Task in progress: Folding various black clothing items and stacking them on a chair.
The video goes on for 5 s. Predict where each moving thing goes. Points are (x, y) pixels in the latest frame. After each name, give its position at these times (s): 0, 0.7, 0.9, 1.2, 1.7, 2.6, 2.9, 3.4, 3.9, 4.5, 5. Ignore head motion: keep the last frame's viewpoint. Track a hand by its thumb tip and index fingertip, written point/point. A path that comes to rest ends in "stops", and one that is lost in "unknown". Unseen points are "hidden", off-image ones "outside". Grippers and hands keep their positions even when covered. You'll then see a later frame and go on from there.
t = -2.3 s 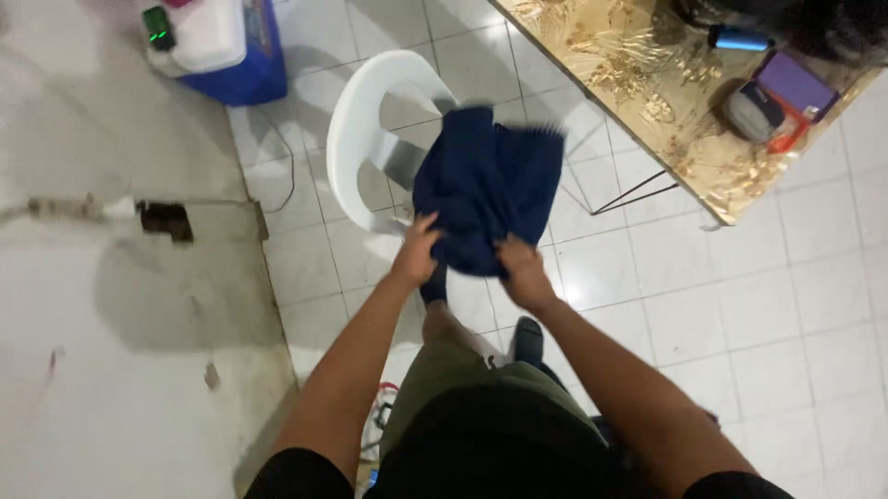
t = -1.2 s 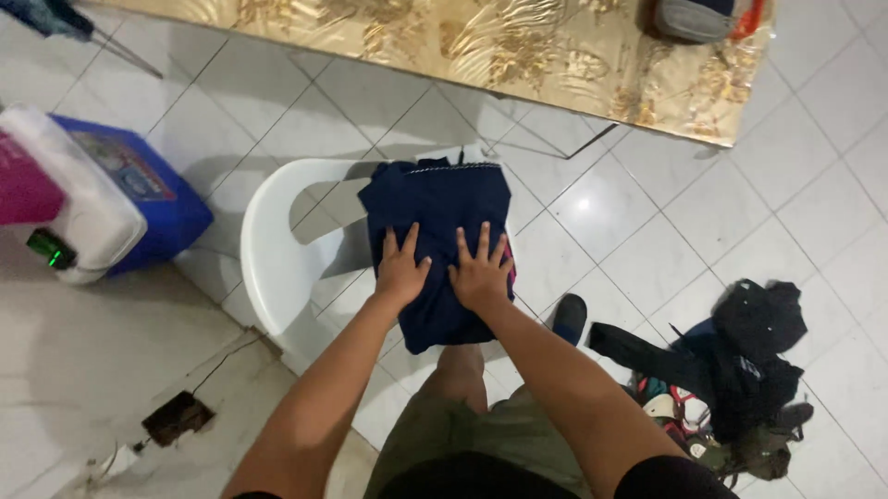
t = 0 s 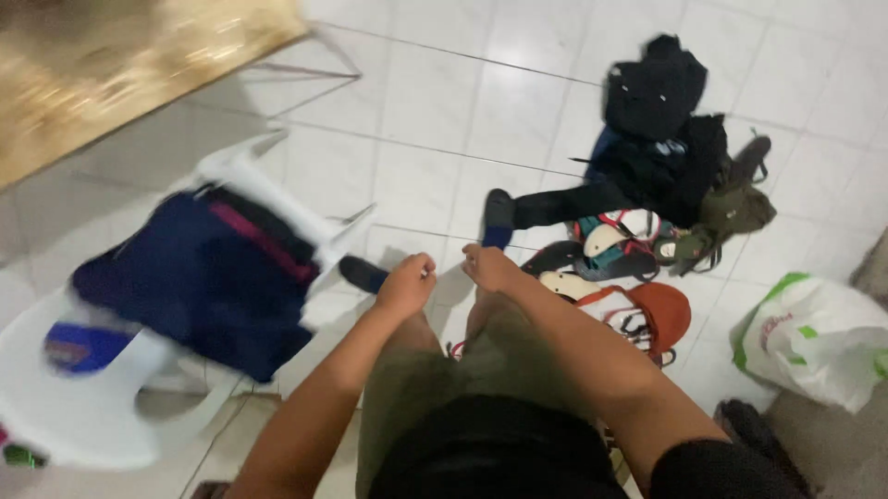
black drawstring pants: (624, 191) (624, 191) (624, 191) (624, 191) (605, 91) (463, 238) (429, 242) (425, 279) (379, 335) (380, 403) (408, 352)
left hand: (432, 275)/(430, 270) (539, 147)/(541, 138) (529, 142)/(531, 136) (512, 150)/(513, 147) (510, 144)/(510, 144) (473, 302)/(474, 295) (424, 280)/(411, 260) (339, 328)/(375, 303) (330, 441)/(324, 419) (369, 478)/(351, 446) (366, 440)/(350, 408)
right hand: (463, 262)/(466, 245) (625, 112)/(620, 110) (642, 84)/(640, 85) (624, 95)/(624, 93) (626, 84)/(615, 77) (505, 195)/(479, 204) (467, 259)/(444, 244) (468, 292)/(445, 277) (401, 304)/(394, 297) (395, 447)/(341, 429) (468, 404)/(461, 384)

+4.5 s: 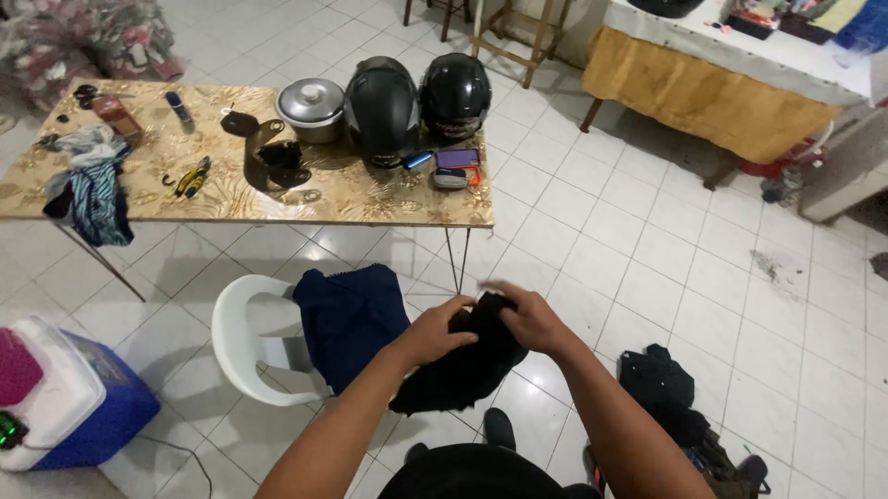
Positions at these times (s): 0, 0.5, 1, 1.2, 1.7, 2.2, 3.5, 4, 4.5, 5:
black drawstring pants: (465, 363) (492, 356) (496, 348) (510, 348) (497, 331) (516, 340) (496, 338) (499, 330) (486, 343) (484, 356)
left hand: (476, 338)/(473, 319) (464, 349)/(459, 336) (430, 325)/(420, 314) (429, 332)/(415, 319) (427, 309)/(420, 297) (441, 316)/(442, 301) (475, 329)/(473, 303) (467, 316)/(471, 300) (455, 313)/(463, 312) (440, 309)/(463, 304)
right hand: (504, 320)/(481, 296) (547, 337)/(546, 326) (559, 353)/(562, 346) (580, 341)/(587, 331) (567, 308)/(577, 306) (592, 299)/(596, 296) (531, 321)/(530, 283) (555, 308)/(540, 288) (525, 343)/(511, 324) (542, 312)/(523, 306)

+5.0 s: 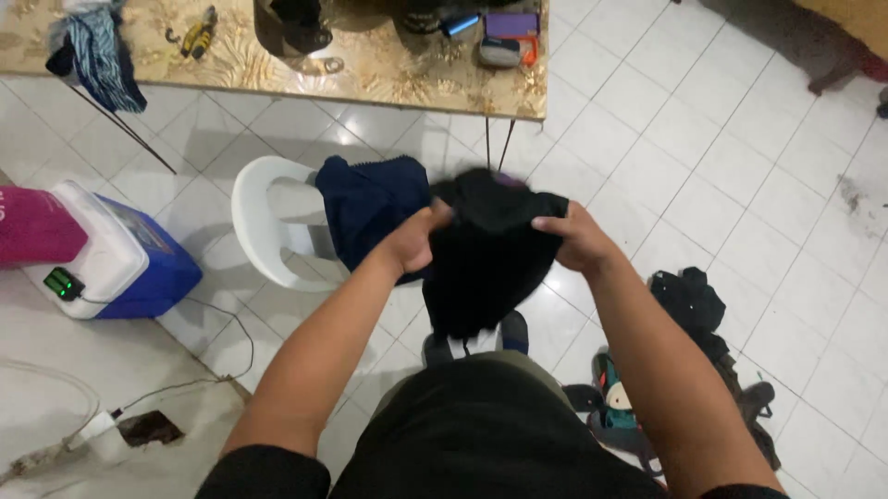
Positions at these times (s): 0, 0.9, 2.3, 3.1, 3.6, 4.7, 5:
black drawstring pants: (486, 252) (511, 199) (543, 182) (460, 238) (408, 192) (396, 235) (396, 231)
left hand: (441, 198)/(470, 194) (481, 182)/(470, 172) (474, 131)/(467, 96) (416, 210)/(418, 197) (366, 212)/(360, 208) (380, 225)/(357, 219) (380, 221)/(357, 212)
right hand: (558, 207)/(538, 200) (551, 194)/(548, 180) (595, 161)/(594, 147) (475, 197)/(477, 199) (423, 199)/(426, 199) (391, 224)/(376, 207) (385, 218)/(373, 198)

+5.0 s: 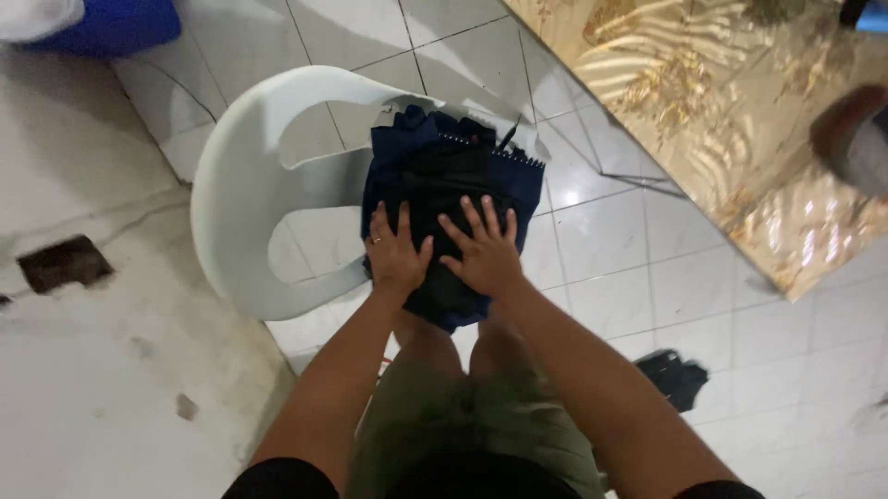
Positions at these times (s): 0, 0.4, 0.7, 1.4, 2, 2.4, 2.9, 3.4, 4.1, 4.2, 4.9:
black drawstring pants: (444, 211) (462, 237) outside stops
black leggings: hidden hidden (670, 387) (670, 387) (629, 355) (640, 369) (593, 386) (565, 349) (619, 376) (618, 369) (633, 389)
left hand: (432, 237)/(406, 201) (436, 259)/(415, 215) (486, 321)/(489, 274) (619, 433)/(640, 414) (627, 388)/(638, 379) (622, 400)/(637, 389) (606, 442)/(617, 441) outside/(615, 492) outside outside outside
right hand: (443, 258)/(443, 215) (465, 280)/(482, 237) (528, 349)/(572, 329) (617, 447)/(647, 450) (667, 401)/(670, 404) (669, 422)/(665, 425) outside outside outside outside outside

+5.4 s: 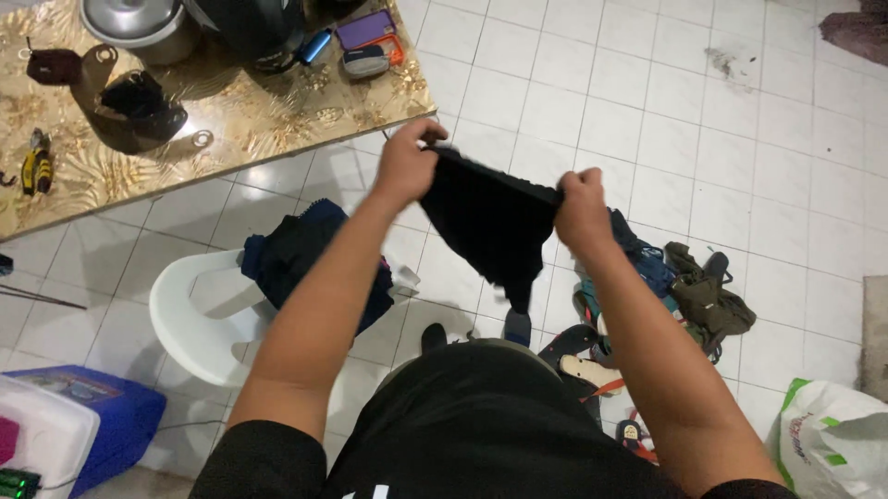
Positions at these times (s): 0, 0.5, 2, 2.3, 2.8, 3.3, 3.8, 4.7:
black leggings: (493, 222) (484, 204) (488, 227) (488, 237) (482, 235) (525, 129) (480, 261) (529, 220)
left hand: (435, 160)/(449, 140) (418, 157)/(430, 158) (478, 195)/(470, 148) (471, 200)/(475, 188) (451, 209)/(463, 204) (449, 125)/(474, 134) (469, 230)/(470, 204) (479, 200)/(473, 200)
right hand: (560, 198)/(557, 183) (586, 193)/(564, 185) (526, 206)/(527, 155) (533, 195)/(542, 177) (517, 225)/(518, 215) (600, 156)/(568, 170) (503, 229)/(492, 221) (545, 182)/(548, 174)

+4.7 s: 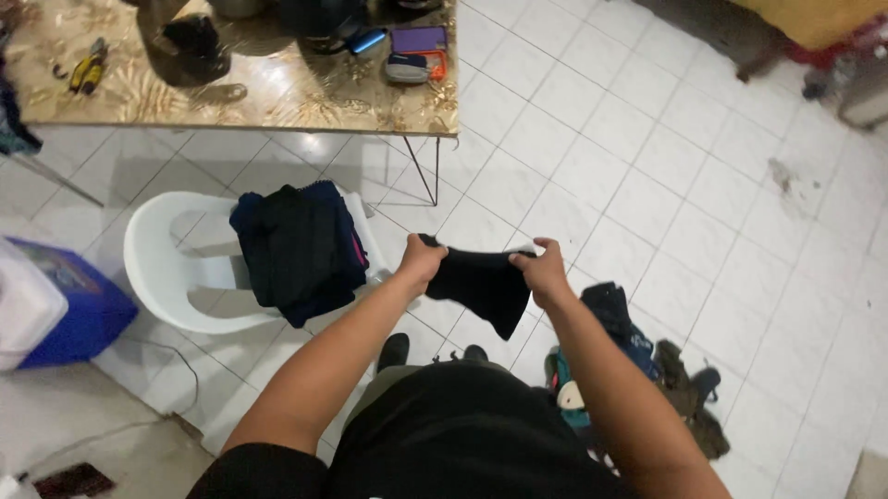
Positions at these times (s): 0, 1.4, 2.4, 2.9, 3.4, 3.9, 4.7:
black leggings: (480, 286) (516, 253) (501, 259) (516, 173) (504, 253) (392, 289) (284, 235)
left hand: (448, 247)/(443, 245) (471, 244)/(467, 231) (470, 236)/(468, 235) (460, 227)/(460, 225) (426, 264)/(446, 257) (330, 292)/(344, 286) (319, 286)/(310, 265)
right hand: (512, 254)/(521, 247) (564, 222)/(569, 215) (532, 229)/(527, 229) (580, 191)/(581, 191) (537, 229)/(533, 227) (428, 251)/(405, 247) (332, 233)/(321, 221)

